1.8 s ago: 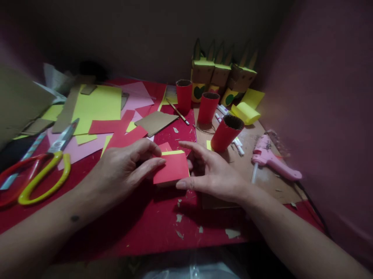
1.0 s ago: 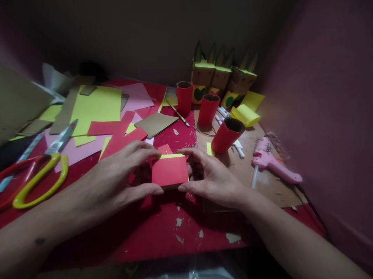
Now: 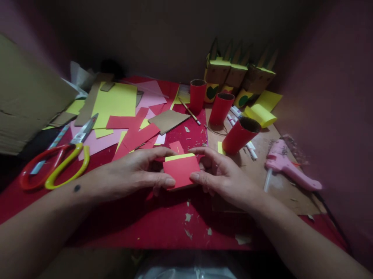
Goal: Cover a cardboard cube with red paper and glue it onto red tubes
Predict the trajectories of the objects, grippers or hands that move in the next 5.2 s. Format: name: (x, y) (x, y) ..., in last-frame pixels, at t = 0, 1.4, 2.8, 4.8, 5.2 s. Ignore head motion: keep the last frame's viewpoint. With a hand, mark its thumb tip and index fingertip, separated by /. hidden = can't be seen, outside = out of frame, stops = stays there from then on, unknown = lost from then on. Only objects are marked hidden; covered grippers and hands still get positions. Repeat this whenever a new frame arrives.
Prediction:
cardboard cube with red and yellow paper: (181, 171) (183, 175) (181, 171) (210, 153) (186, 167)
left hand: (179, 178)/(179, 155) (182, 166)/(180, 169) (174, 151)/(165, 165) (148, 127)/(148, 125) (128, 123)/(128, 124)
right hand: (185, 176)/(186, 155) (188, 162)/(190, 161) (201, 180)/(185, 179) (210, 165)/(212, 129) (194, 177)/(192, 151)

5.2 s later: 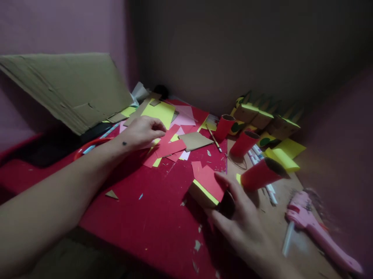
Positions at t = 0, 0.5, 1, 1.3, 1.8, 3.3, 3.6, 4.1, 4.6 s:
cardboard cube with red and yellow paper: (207, 188) (206, 191) (205, 190) (205, 190) (205, 188) (194, 207) (193, 205) (199, 195) (209, 196)
small red paper piece: (197, 167) (197, 167) (197, 167) (197, 167) (197, 167) (197, 167) (197, 169) (200, 187) (208, 227)
wide red paper scrap: hidden hidden (153, 128) hidden hidden (158, 134) stops
left hand: (167, 134)/(165, 135) (170, 145)/(167, 144) (155, 125)/(153, 111) (170, 145)/(167, 140) (168, 145)/(164, 133) (197, 166)/(201, 161) (193, 167)/(193, 160) (189, 175)/(186, 172) (199, 223)/(194, 194)
right hand: (213, 201)/(217, 174) (212, 204)/(215, 174) (213, 205)/(215, 173) (210, 205)/(213, 174) (210, 205)/(214, 173) (203, 225)/(198, 185) (206, 229)/(197, 185) (213, 224)/(204, 178) (228, 226)/(225, 235)

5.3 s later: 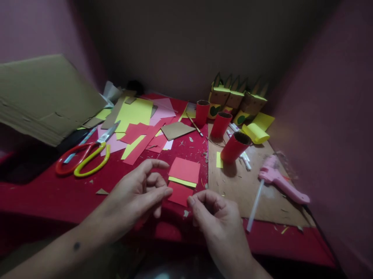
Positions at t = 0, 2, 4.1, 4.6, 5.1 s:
long red paper strip: (144, 142) (149, 172) (171, 201) (172, 192) (172, 185)
left hand: (174, 185)/(167, 170) (148, 164)/(146, 157) (157, 191)/(151, 202) (162, 184)/(144, 190) unknown
right hand: (188, 196)/(188, 214) (200, 194)/(197, 202) (186, 203)/(187, 206) (194, 195)/(193, 212) (194, 188)/(200, 206)

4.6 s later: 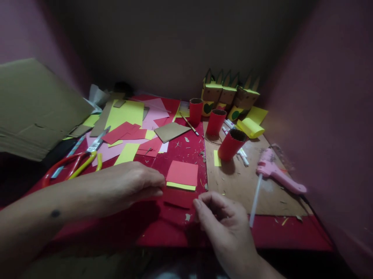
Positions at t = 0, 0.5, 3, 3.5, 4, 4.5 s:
pink hot glue gun: (275, 172) (275, 172) (270, 165) (269, 182) (267, 221) (227, 217)
long red paper strip: (172, 198) (171, 192) (161, 147) stops
right hand: (194, 200)/(195, 216) (193, 192)/(201, 209) (271, 173)/(271, 159) unknown

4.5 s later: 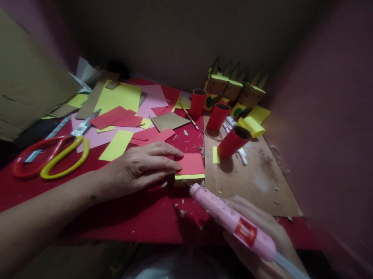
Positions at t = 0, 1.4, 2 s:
pink hot glue gun: (230, 219) (217, 210) (220, 212)
right hand: (225, 228)/(208, 199) (209, 223)/(201, 201) (211, 231)/(205, 199)

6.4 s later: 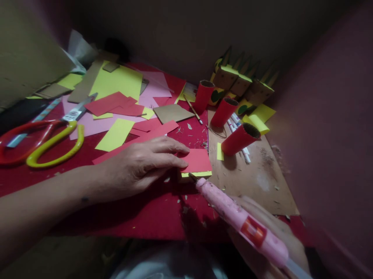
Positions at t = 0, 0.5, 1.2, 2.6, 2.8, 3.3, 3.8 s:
pink hot glue gun: (240, 219) (229, 219) (235, 226) (233, 221) (239, 220) (247, 221) (254, 222)
right hand: (223, 234)/(225, 200) (217, 231)/(211, 199) (218, 234)/(213, 204) (221, 234)/(214, 201) (224, 233)/(219, 201) unknown

